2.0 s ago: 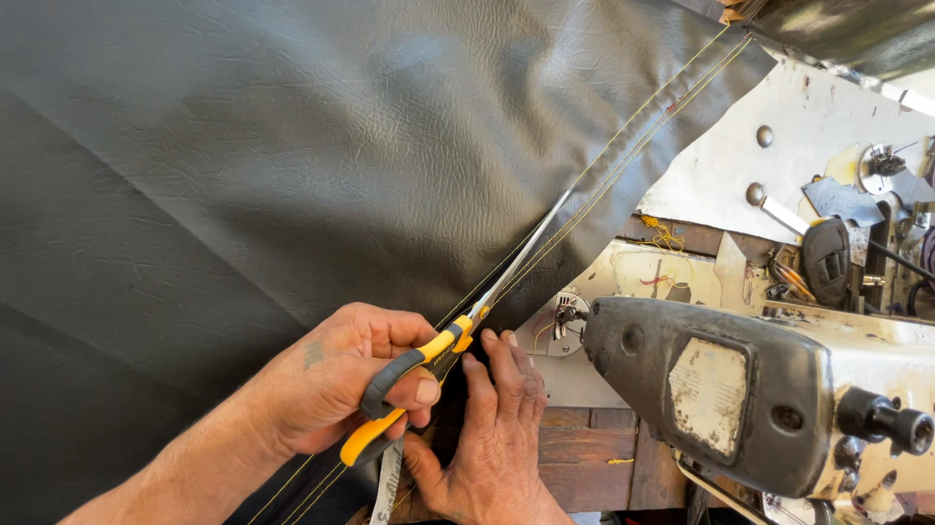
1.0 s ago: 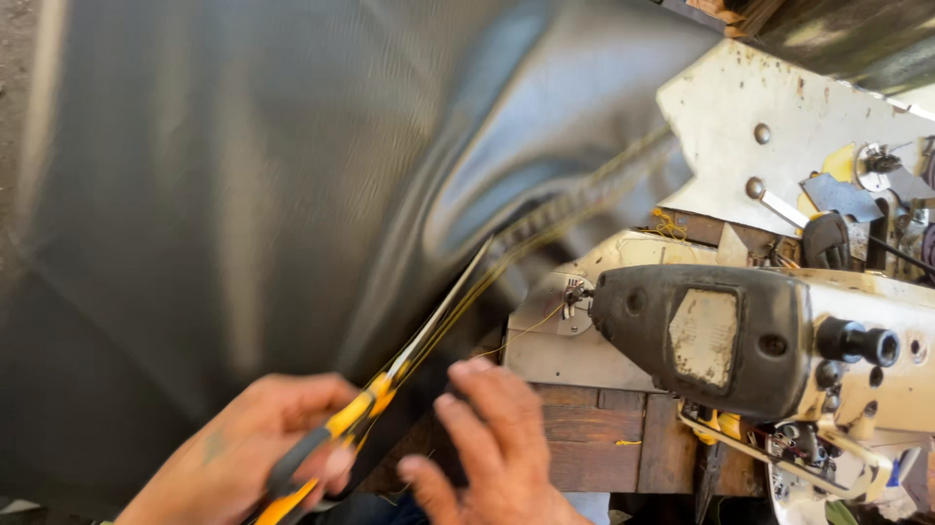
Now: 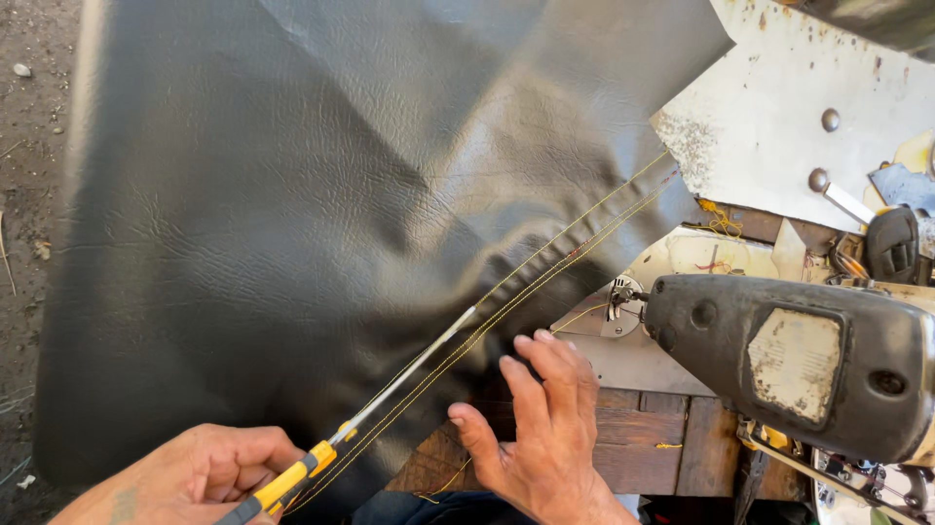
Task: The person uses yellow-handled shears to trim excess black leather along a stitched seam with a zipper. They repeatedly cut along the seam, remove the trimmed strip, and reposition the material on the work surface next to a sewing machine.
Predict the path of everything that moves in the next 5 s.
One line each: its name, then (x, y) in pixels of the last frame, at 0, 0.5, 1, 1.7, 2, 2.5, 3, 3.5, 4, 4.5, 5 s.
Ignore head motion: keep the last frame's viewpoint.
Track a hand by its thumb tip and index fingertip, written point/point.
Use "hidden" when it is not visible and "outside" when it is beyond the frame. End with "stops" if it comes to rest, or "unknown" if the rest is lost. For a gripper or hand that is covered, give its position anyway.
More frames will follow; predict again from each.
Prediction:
yellow-handled shears: (329, 449) (343, 440) (382, 409) (465, 343) (507, 309) (568, 258) (582, 221) (150, 186) (379, 65) (330, 447) (348, 488)
black leather sheet with zipper: (343, 226) (345, 218) (343, 213) (347, 211) (347, 200) (358, 199) (356, 210) (383, 215) (371, 227) (343, 254) (344, 271)
thin black leather strip: (463, 449) (463, 449) (463, 449) (463, 449) (463, 449) (463, 449) (463, 449) (463, 449) (463, 449) (446, 421) (450, 436)
left hand: (289, 519)/(320, 499) (295, 508)/(329, 493) (347, 486)/(366, 474) (428, 415)/(443, 396) (472, 371)/(482, 357) (546, 307)/(539, 302) (544, 290)/(554, 257) (243, 250)/(183, 220) (381, 53)/(354, 92) outside/(293, 460) outside/(295, 515)
right hand: (455, 413)/(500, 364) (442, 403)/(483, 355) (439, 402)/(483, 354) (444, 402)/(483, 357) (444, 400)/(485, 359) (446, 411)/(486, 361) (449, 409)/(491, 363) (476, 341)/(514, 291) (443, 405)/(485, 357) (483, 464)/(488, 464) (479, 469)/(470, 455)

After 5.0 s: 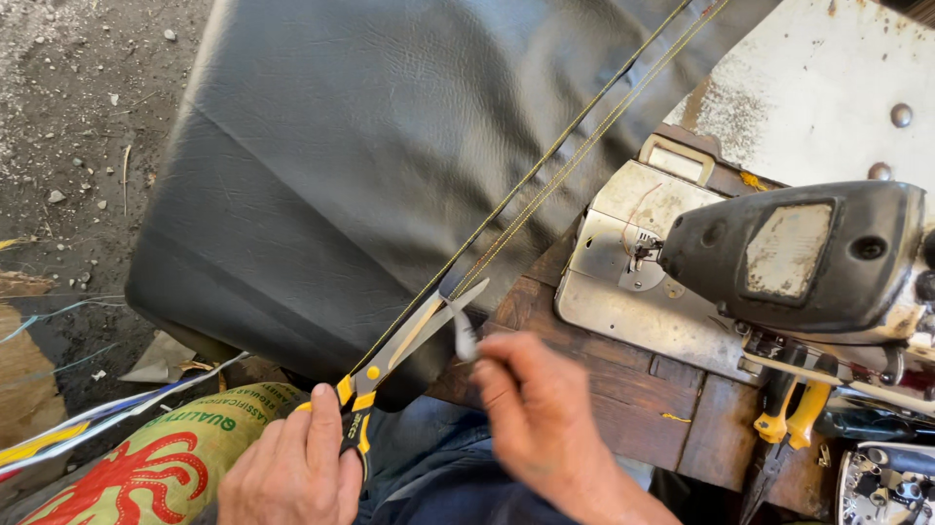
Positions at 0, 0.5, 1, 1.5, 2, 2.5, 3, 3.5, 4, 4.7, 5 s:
yellow-handled shears: (365, 379) (378, 368) (388, 351) (405, 338) (421, 314) (426, 309) (446, 283) (463, 262) (463, 252) (365, 286) (304, 302)
thin black leather strip: (462, 321) (443, 301) (440, 304) (447, 296) (461, 302) (443, 308) (421, 316) (417, 321) (400, 311) (370, 293) (370, 293)
left hand: (330, 438)/(317, 386) (343, 442)/(336, 376) (372, 419)/(356, 352) (381, 396)/(367, 340) (394, 388)/(383, 329) (408, 373)/(389, 320) (430, 340)/(418, 280) (441, 328)/(427, 281) (425, 319)/(415, 298) (305, 346)/(317, 314) (238, 356)/(260, 296)
right hand: (483, 367)/(477, 355) (402, 392)/(394, 366) (397, 408)/(388, 380) (391, 407)/(378, 364) (383, 448)/(379, 432) (352, 430)/(354, 430) (275, 358)/(276, 339) (172, 396)/(161, 400) unknown

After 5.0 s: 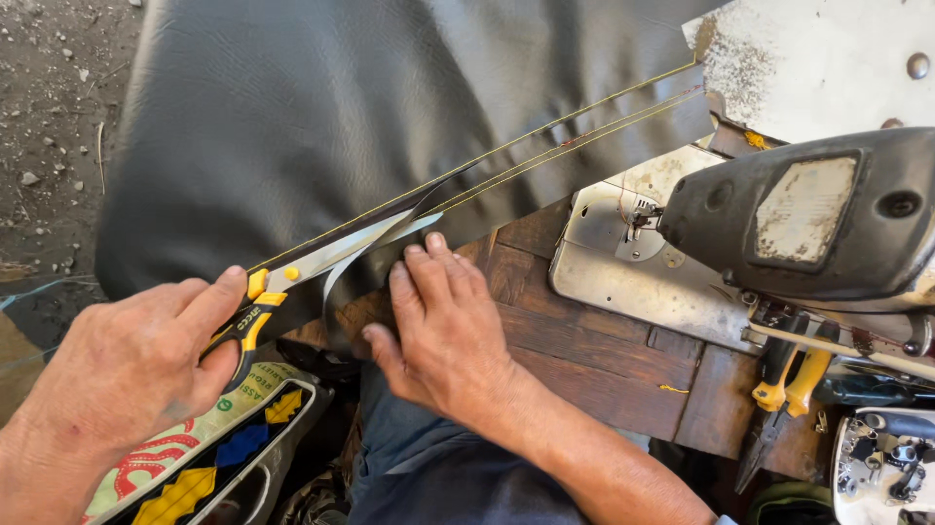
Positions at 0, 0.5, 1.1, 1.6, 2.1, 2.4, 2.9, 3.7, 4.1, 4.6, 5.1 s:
yellow-handled shears: (285, 277) (300, 274) (326, 261) (328, 251) (268, 259) (279, 250) (280, 251) (304, 243) (326, 237) (316, 240) (337, 236)
black leather sheet with zipper: (373, 131) (369, 140) (377, 141) (371, 143) (362, 139) (356, 141) (342, 144) (344, 145) (349, 145) (343, 142) (334, 141)
left hand: (216, 335)/(235, 272) (231, 328)/(248, 268) (261, 312)/(278, 252) (259, 303)/(275, 241) (197, 303)/(216, 246) (204, 292)/(228, 235) (207, 289)/(227, 236) (235, 281)/(255, 226) (257, 278)/(278, 224) (239, 274)/(267, 220) (260, 276)/(286, 214)
right hand: (374, 326)/(401, 267) (459, 230)/(518, 190) (457, 232)/(516, 191) (427, 244)/(491, 203) (383, 303)/(433, 236) (387, 307)/(431, 241) (373, 328)/(405, 259) (418, 319)/(456, 251) (418, 318)/(456, 251) (391, 354)/(418, 272) (417, 339)/(454, 273)

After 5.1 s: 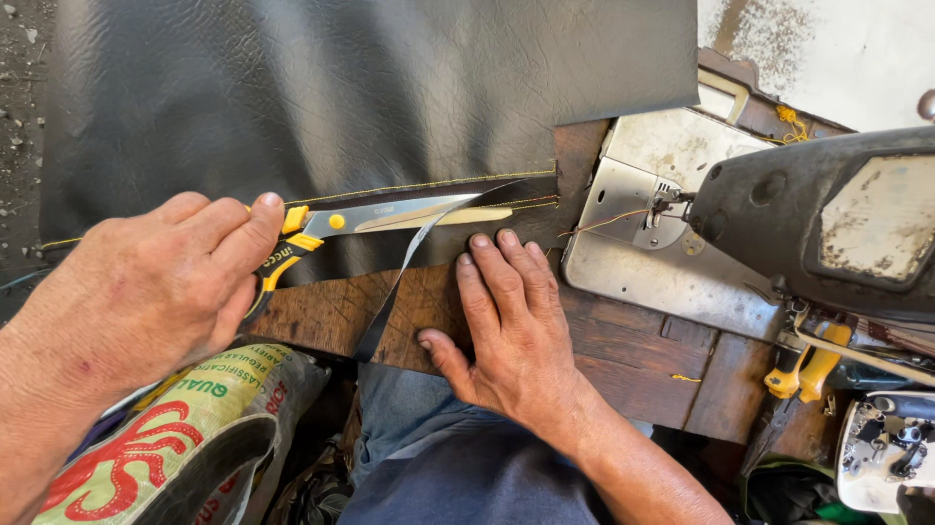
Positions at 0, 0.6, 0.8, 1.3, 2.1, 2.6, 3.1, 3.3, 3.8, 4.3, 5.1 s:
yellow-handled shears: (329, 223) (366, 219) (384, 219) (394, 214) (277, 95) (120, 86) (314, 246) (416, 309) (519, 381) (752, 354) (763, 363)
black leather sheet with zipper: (321, 117) (337, 113) (338, 112) (342, 114) (377, 122) (383, 138) (366, 193) (374, 185) (391, 179) (334, 142) (305, 166)
left hand: (245, 270)/(270, 201) (284, 265)/(312, 201) (300, 265)/(331, 199) (311, 258)/(343, 197) (258, 173)/(269, 110) (190, 165)/(146, 112) (356, 313)/(323, 256) (423, 359)/(411, 302) (475, 355)/(465, 298) (435, 265)/(389, 179) (444, 291)/(434, 205)
right hand: (422, 336)/(461, 263) (424, 334)/(461, 260) (425, 334)/(462, 259) (428, 335)/(464, 264) (426, 334)/(460, 258) (505, 221)/(550, 151) (542, 265)/(590, 209) (448, 381)/(498, 278) (539, 401)/(539, 363) (731, 359)/(766, 338) (429, 483)/(397, 420)

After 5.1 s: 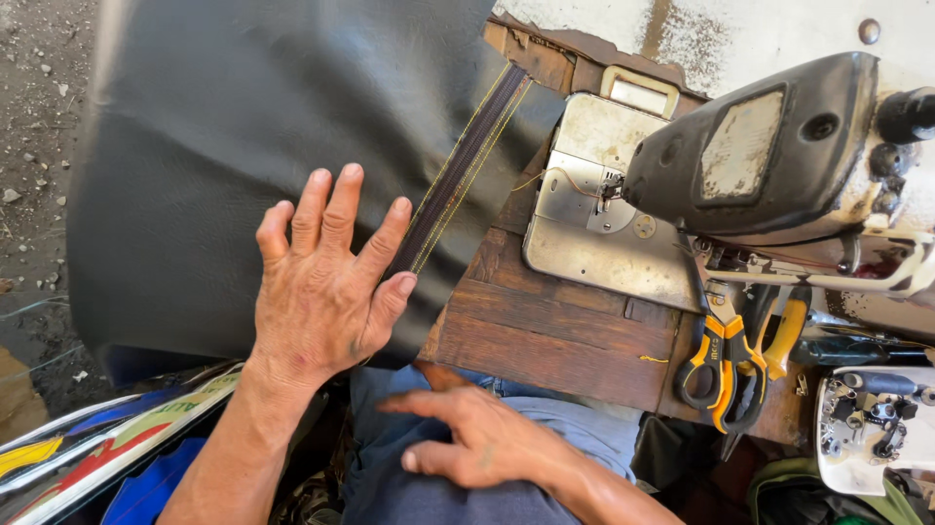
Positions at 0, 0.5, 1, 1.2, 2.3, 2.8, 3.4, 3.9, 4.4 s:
black leather sheet with zipper: (285, 160) (309, 156) (341, 190) (349, 181) (410, 182) (407, 189) (374, 215) (357, 225) (356, 210)
left hand: (411, 272)/(402, 199) (430, 238)/(425, 157) (554, 256)/(588, 162) (566, 258)/(596, 171) (585, 321)/(595, 232) (578, 294)/(579, 216) (563, 268)/(543, 201) (365, 132)/(282, 38) (291, 73)/outside
right hand: (407, 464)/(379, 408) (417, 418)/(374, 424) (502, 446)/(476, 455) (509, 452)/(476, 459) (504, 496)/(529, 500) (492, 484)/(472, 484) (501, 468)/(470, 483) (468, 469)/(437, 450) (451, 433)/(426, 415)

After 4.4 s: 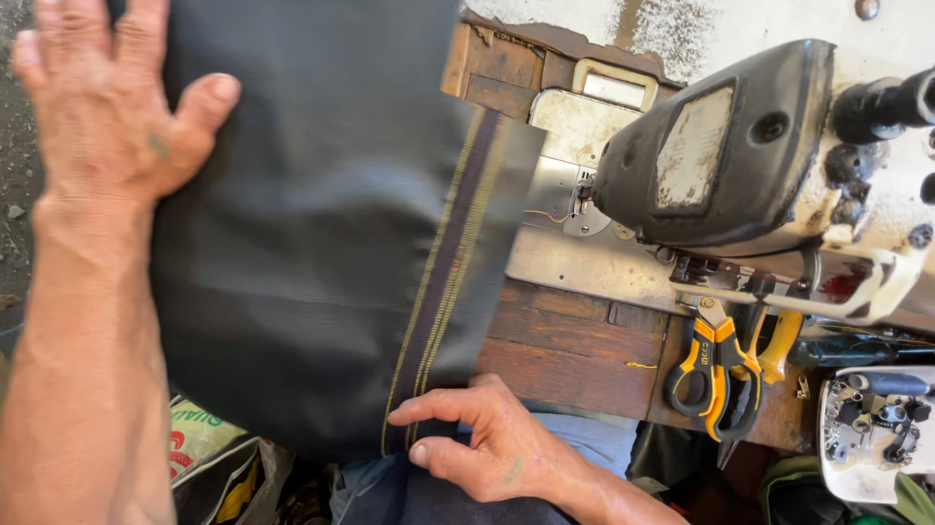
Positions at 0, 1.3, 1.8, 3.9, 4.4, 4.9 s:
yellow-handled shears: (711, 350) (711, 350) (711, 350) (711, 350) (711, 350) (690, 337)
black leather sheet with zipper: (307, 219) (265, 232) (272, 219) (317, 132) (307, 209) (264, 202)
left hand: (235, 77)/outside (471, 341)/(492, 287) (408, 312)/(436, 276) unknown
right hand: (416, 448)/(392, 429) (388, 489)/(379, 472) (402, 493)/(393, 471) (477, 250)/(476, 240) (468, 351)/(495, 298) (699, 307)/(715, 287)

